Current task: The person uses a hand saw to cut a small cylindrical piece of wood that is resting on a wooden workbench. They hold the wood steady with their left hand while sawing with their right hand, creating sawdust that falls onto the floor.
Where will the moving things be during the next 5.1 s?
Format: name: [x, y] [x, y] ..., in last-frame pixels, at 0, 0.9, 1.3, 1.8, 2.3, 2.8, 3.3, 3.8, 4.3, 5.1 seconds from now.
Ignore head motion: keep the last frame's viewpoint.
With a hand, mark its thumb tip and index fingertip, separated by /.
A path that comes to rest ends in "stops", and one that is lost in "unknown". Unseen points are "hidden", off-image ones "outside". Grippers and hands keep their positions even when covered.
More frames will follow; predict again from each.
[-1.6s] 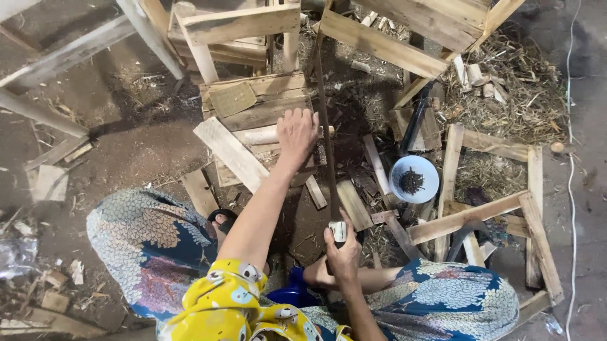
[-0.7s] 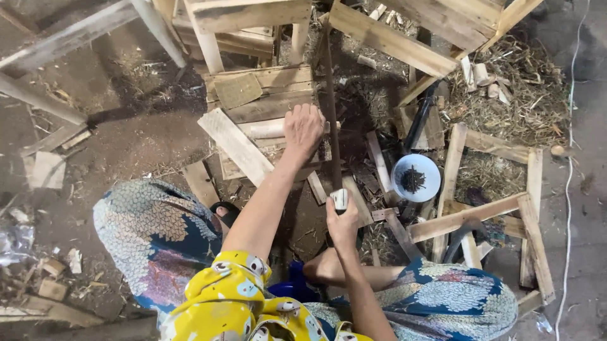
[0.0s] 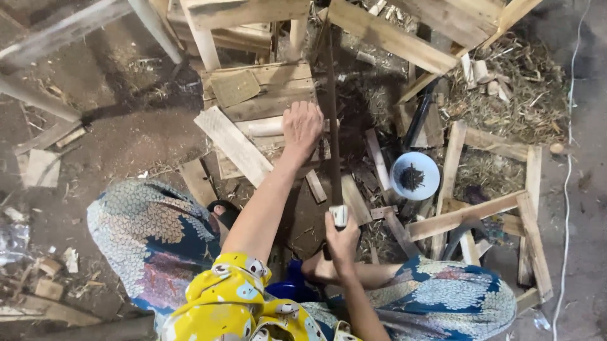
hand saw with white-collared handle: [335, 138] [338, 133] [337, 135] [360, 117] [339, 133] [333, 134] [332, 136] [332, 152] [331, 125] [334, 130]
left hand: [317, 107]/[311, 114] [319, 129]/[320, 112] [321, 129]/[322, 116] [322, 130]/[323, 117] [322, 119]/[317, 113] [323, 112]/[314, 109] [315, 101]/[310, 109] [316, 109]/[310, 111] [316, 108]/[311, 110] [317, 104]/[312, 107]
right hand: [321, 212]/[332, 215] [331, 209]/[335, 218] [331, 211]/[335, 223] [338, 209]/[344, 214] [329, 213]/[333, 224] [323, 211]/[336, 208] [326, 217]/[340, 203] [325, 228]/[336, 217] [324, 200]/[335, 201] [324, 207]/[336, 211]

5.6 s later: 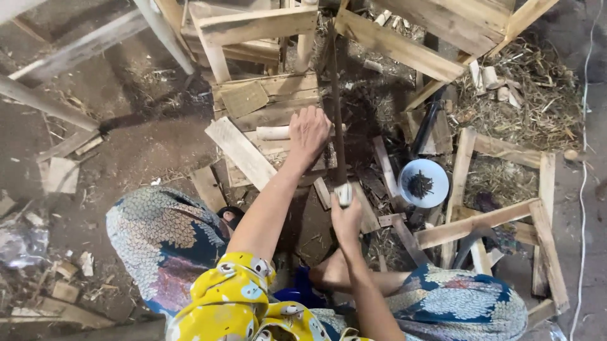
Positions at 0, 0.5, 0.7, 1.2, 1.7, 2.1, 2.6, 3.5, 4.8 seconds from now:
hand saw with white-collared handle: [338, 121] [336, 122] [340, 156] [339, 140] [339, 128] [339, 133] [341, 151] [340, 127] [336, 128]
right hand: [331, 194]/[344, 189] [330, 195]/[347, 188] [334, 236]/[347, 227] [334, 217]/[343, 218] [333, 199]/[351, 194] [333, 207]/[342, 208] [335, 229]/[342, 237] [337, 196]/[347, 193] [338, 203]/[343, 198]

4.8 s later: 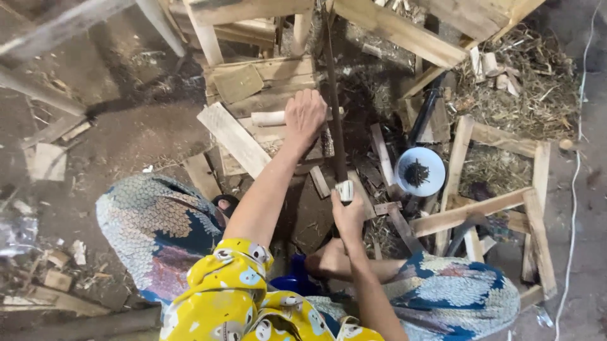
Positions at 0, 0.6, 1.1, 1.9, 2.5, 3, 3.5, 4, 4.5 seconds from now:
hand saw with white-collared handle: [336, 117] [338, 149] [343, 156] [339, 129] [336, 129] [336, 114] [335, 124] [336, 119] [336, 117]
left hand: [315, 96]/[313, 106] [315, 94]/[312, 103] [322, 99]/[316, 105] [320, 102]/[316, 106] [322, 103]/[315, 105] [322, 104]/[314, 110] [320, 104]/[313, 110] [318, 101]/[312, 108] [326, 115]/[320, 108]
right hand: [335, 193]/[341, 188] [334, 232]/[345, 218] [344, 243]/[356, 225] [333, 208]/[343, 207] [330, 207]/[340, 211] [330, 189]/[336, 192] [331, 200]/[335, 204] [331, 194]/[333, 202] [335, 193]/[339, 192]

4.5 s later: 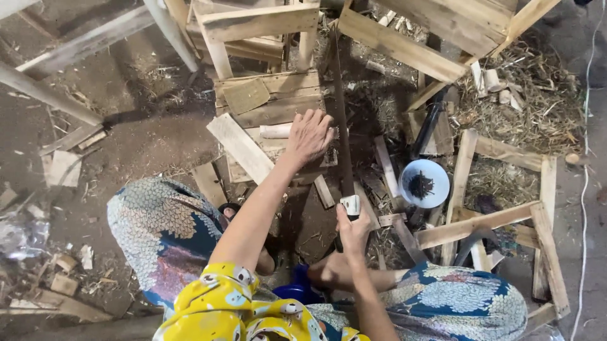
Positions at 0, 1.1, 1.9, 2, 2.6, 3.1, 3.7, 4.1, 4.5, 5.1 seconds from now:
hand saw with white-collared handle: [342, 131] [352, 135] [342, 136] [340, 136] [340, 141] [338, 132] [340, 149] [342, 150] [341, 154] [341, 118]
left hand: [332, 129]/[326, 122] [325, 132]/[324, 121] [329, 125]/[321, 120] [329, 117]/[316, 116] [324, 114]/[317, 117] [327, 118]/[320, 118] [330, 118]/[321, 116] stops
right hand: [340, 205]/[345, 204] [343, 206]/[345, 212] [336, 209]/[339, 215] [336, 211]/[341, 214] [334, 214]/[342, 217] [332, 204]/[342, 201] [335, 225]/[346, 229] [333, 226]/[348, 229] [336, 225]/[342, 227] [338, 189]/[343, 192]

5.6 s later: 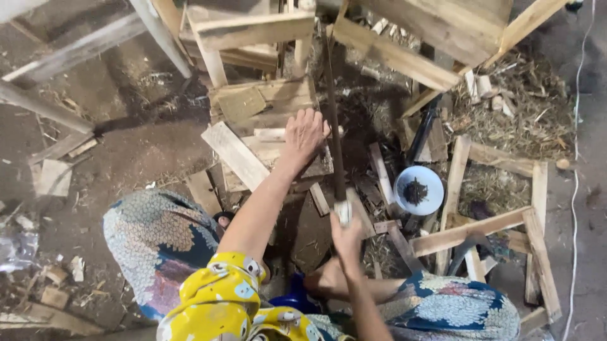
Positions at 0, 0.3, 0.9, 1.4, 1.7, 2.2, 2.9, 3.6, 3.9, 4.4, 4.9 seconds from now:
hand saw with white-collared handle: [336, 136] [338, 124] [337, 137] [338, 131] [339, 150] [337, 137] [336, 140] [338, 140] [338, 143] [337, 146] [338, 151]
right hand: [330, 208]/[338, 209] [333, 196]/[340, 195] [329, 214]/[339, 217] [333, 206]/[345, 204] [331, 229]/[344, 229] [332, 215]/[342, 218] [329, 220]/[340, 222] [330, 221]/[338, 224] [332, 226]/[340, 228] [330, 228]/[339, 231] [331, 232]/[341, 237]

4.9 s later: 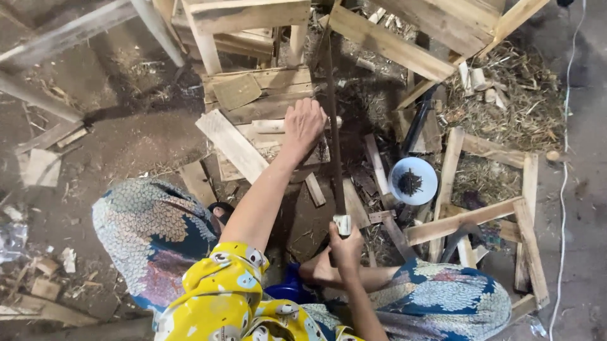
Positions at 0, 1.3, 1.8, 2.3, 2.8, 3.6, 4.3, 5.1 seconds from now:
hand saw with white-collared handle: [336, 145] [370, 133] [354, 131] [335, 131] [332, 130] [329, 128] [327, 119] [335, 121]
left hand: [319, 110]/[313, 112] [325, 114]/[321, 110] [322, 116]/[318, 109] [318, 124]/[316, 115] [316, 114]/[310, 110] [317, 112]/[310, 114] [316, 114]/[309, 115] [323, 113]/[316, 116]
right hand: [329, 225]/[339, 230] [353, 205]/[357, 210] [343, 202]/[345, 209] [330, 203]/[332, 216] [329, 203]/[333, 214] [323, 203]/[337, 197] [321, 190]/[330, 190] [329, 191]/[338, 186]

